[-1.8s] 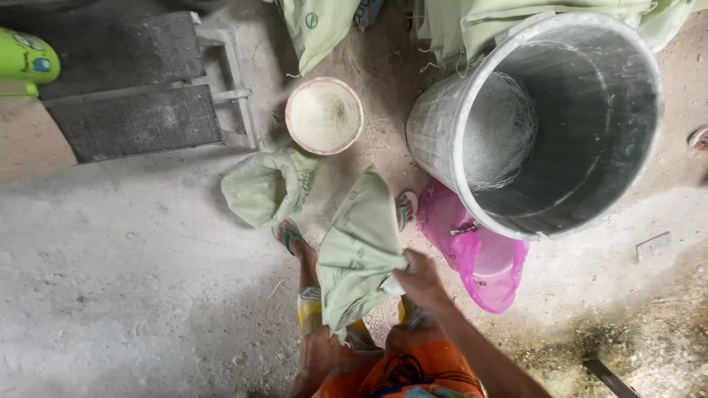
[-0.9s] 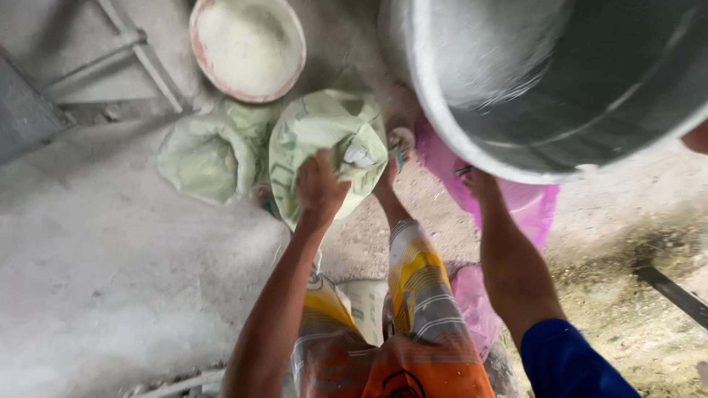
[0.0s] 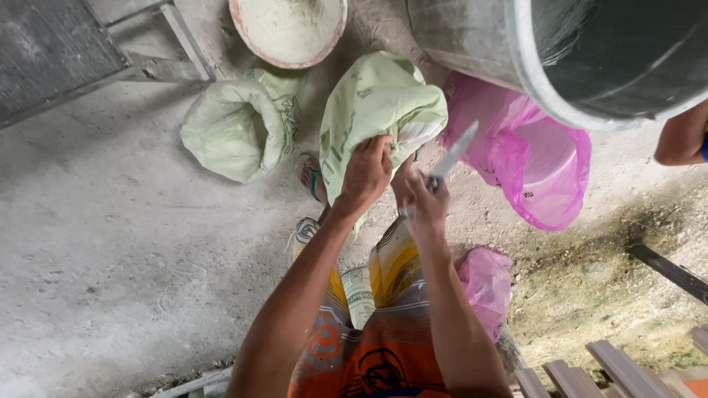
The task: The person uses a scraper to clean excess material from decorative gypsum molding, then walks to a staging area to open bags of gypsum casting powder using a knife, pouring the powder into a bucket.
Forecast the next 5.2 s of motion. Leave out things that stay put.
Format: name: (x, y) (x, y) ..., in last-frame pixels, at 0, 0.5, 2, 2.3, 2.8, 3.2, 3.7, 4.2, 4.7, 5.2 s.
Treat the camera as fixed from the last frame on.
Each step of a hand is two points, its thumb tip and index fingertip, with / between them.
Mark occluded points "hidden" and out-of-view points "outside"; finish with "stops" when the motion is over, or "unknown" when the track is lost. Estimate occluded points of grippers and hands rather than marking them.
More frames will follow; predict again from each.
knife with dark handle: (448, 163) (427, 139) (396, 188) (405, 192) (415, 198) (442, 184) (427, 122) (414, 123) (424, 129) (424, 125)
left hand: (391, 156)/(397, 142) (404, 158)/(389, 144) (393, 181)/(399, 184) (400, 187)/(405, 190) (375, 187)/(382, 190) (351, 227)/(328, 214) (378, 170)/(384, 154) (377, 155)/(380, 142) (402, 156)/(394, 148) (405, 152)/(398, 135)
right hand: (411, 177)/(422, 184) (386, 152)/(399, 157) (426, 201)/(420, 186) (432, 203)/(430, 191) (435, 221)/(439, 210) (420, 206)/(434, 215) (385, 143)/(405, 144) (396, 124)/(400, 129) (400, 130)/(405, 127) (398, 135)/(415, 134)

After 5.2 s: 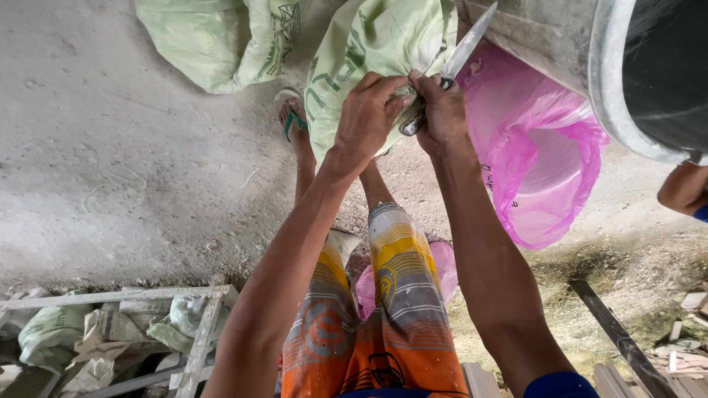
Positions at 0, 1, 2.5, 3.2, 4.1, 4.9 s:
light green gypsum powder sack: (378, 57) (364, 61) (350, 67) (386, 61) (386, 69) (373, 89)
knife with dark handle: (456, 63) (437, 65) (425, 66) (399, 161) (392, 155) (390, 157)
left hand: (412, 105)/(411, 80) (391, 108)/(391, 104) (403, 116)/(390, 111) (382, 130)/(385, 131) (382, 144)/(382, 146) (368, 133)/(368, 136)
right hand: (412, 79)/(431, 86) (388, 87)/(409, 98) (381, 96)/(402, 111) (399, 172)/(403, 167) (394, 190)/(395, 191) (393, 190)/(392, 193)

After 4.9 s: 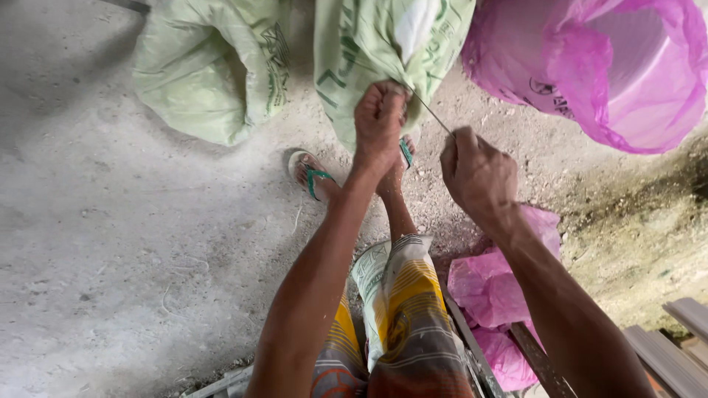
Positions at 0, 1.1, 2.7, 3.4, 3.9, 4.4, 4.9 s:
light green gypsum powder sack: (387, 50) (381, 64) (375, 70) stops
knife with dark handle: (437, 118) (433, 115) (431, 283) (520, 301) (474, 345) outside outside
white stitching string: hidden hidden (389, 262) (407, 335) (421, 393) outside outside
left hand: (401, 101)/(404, 104) (407, 110)/(407, 120) (266, 393)/(264, 385) unknown
right hand: (457, 153)/(457, 158) (450, 141)/(465, 148) (388, 298)/(400, 302) (480, 298)/(482, 308) (450, 355)/(433, 354) outside outside

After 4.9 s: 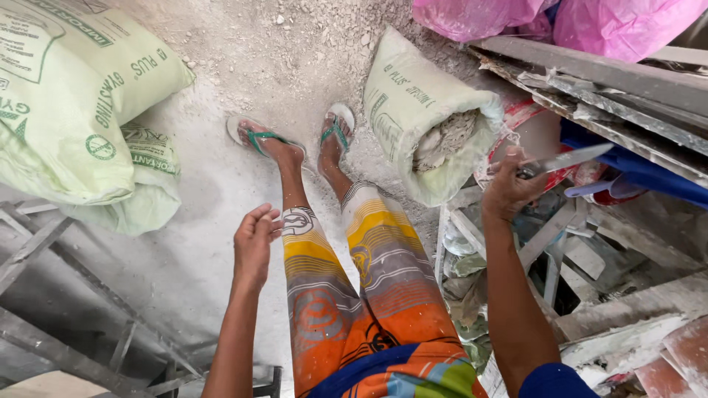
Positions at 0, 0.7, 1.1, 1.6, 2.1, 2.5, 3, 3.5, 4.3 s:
light green gypsum powder sack: (77, 99) (77, 99) (77, 99) (77, 99) (77, 99) (36, 78) (6, 93) (31, 86) (32, 88)
knife with dark handle: (559, 161) (501, 148) (433, 156) outside outside outside outside stops
left hand: (269, 225)/(271, 213) (260, 238)/(261, 228) (239, 247)/(242, 238) (132, 257)/(142, 247) (76, 220)/(84, 213) outside outside outside (21, 199)/outside
right hand: (509, 154)/(533, 152) (472, 164)/(487, 173) (429, 162)/(433, 166) outside unknown

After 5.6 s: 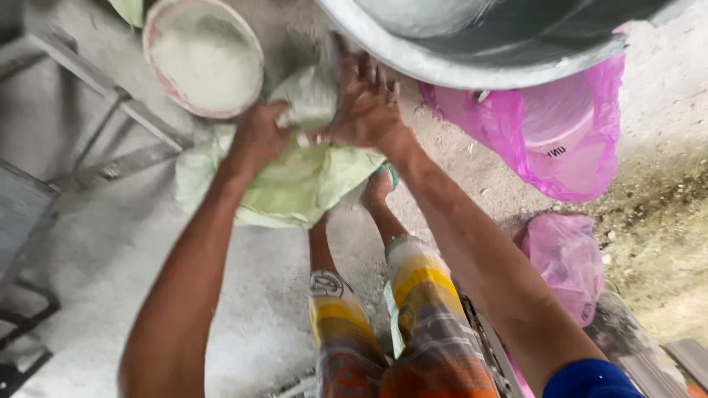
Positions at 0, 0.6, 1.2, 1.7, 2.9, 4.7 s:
light green gypsum powder sack: (304, 155) (328, 157) (332, 168) (332, 152) (316, 146) (329, 145)
left hand: (301, 124)/(294, 118) (323, 201)/(304, 150) (288, 245)/(295, 222) (332, 231)/(274, 229) (255, 186)/(273, 174) unknown
right hand: (321, 120)/(356, 51) (401, 204)/(392, 184) (372, 242)/(387, 237) (377, 214)/(345, 197) (340, 157)/(342, 136) (386, 184)/(401, 160)

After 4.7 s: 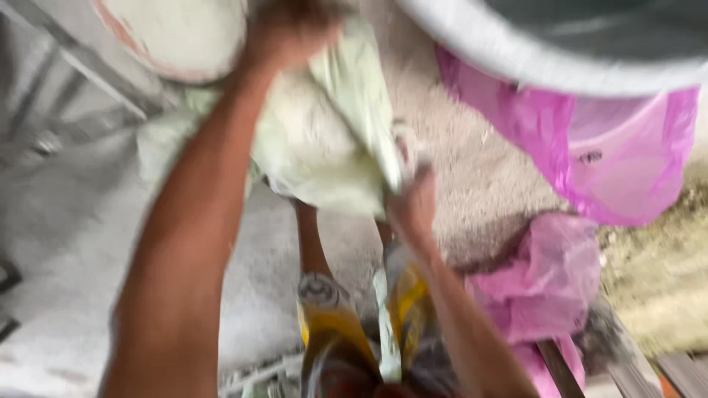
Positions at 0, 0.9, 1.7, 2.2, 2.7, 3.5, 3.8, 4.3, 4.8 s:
light green gypsum powder sack: (326, 127) (319, 122) (326, 179) (312, 145) (296, 93) (310, 114) (308, 103) (298, 135) (292, 123)
right hand: (392, 183)/(413, 157) (407, 164)/(409, 158) (394, 208)/(384, 232) (410, 149)/(395, 159) (374, 30)/(434, 34) (345, 156)/(338, 143) (380, 135)/(389, 121) (360, 122)/(382, 113) (397, 92)/(376, 52)

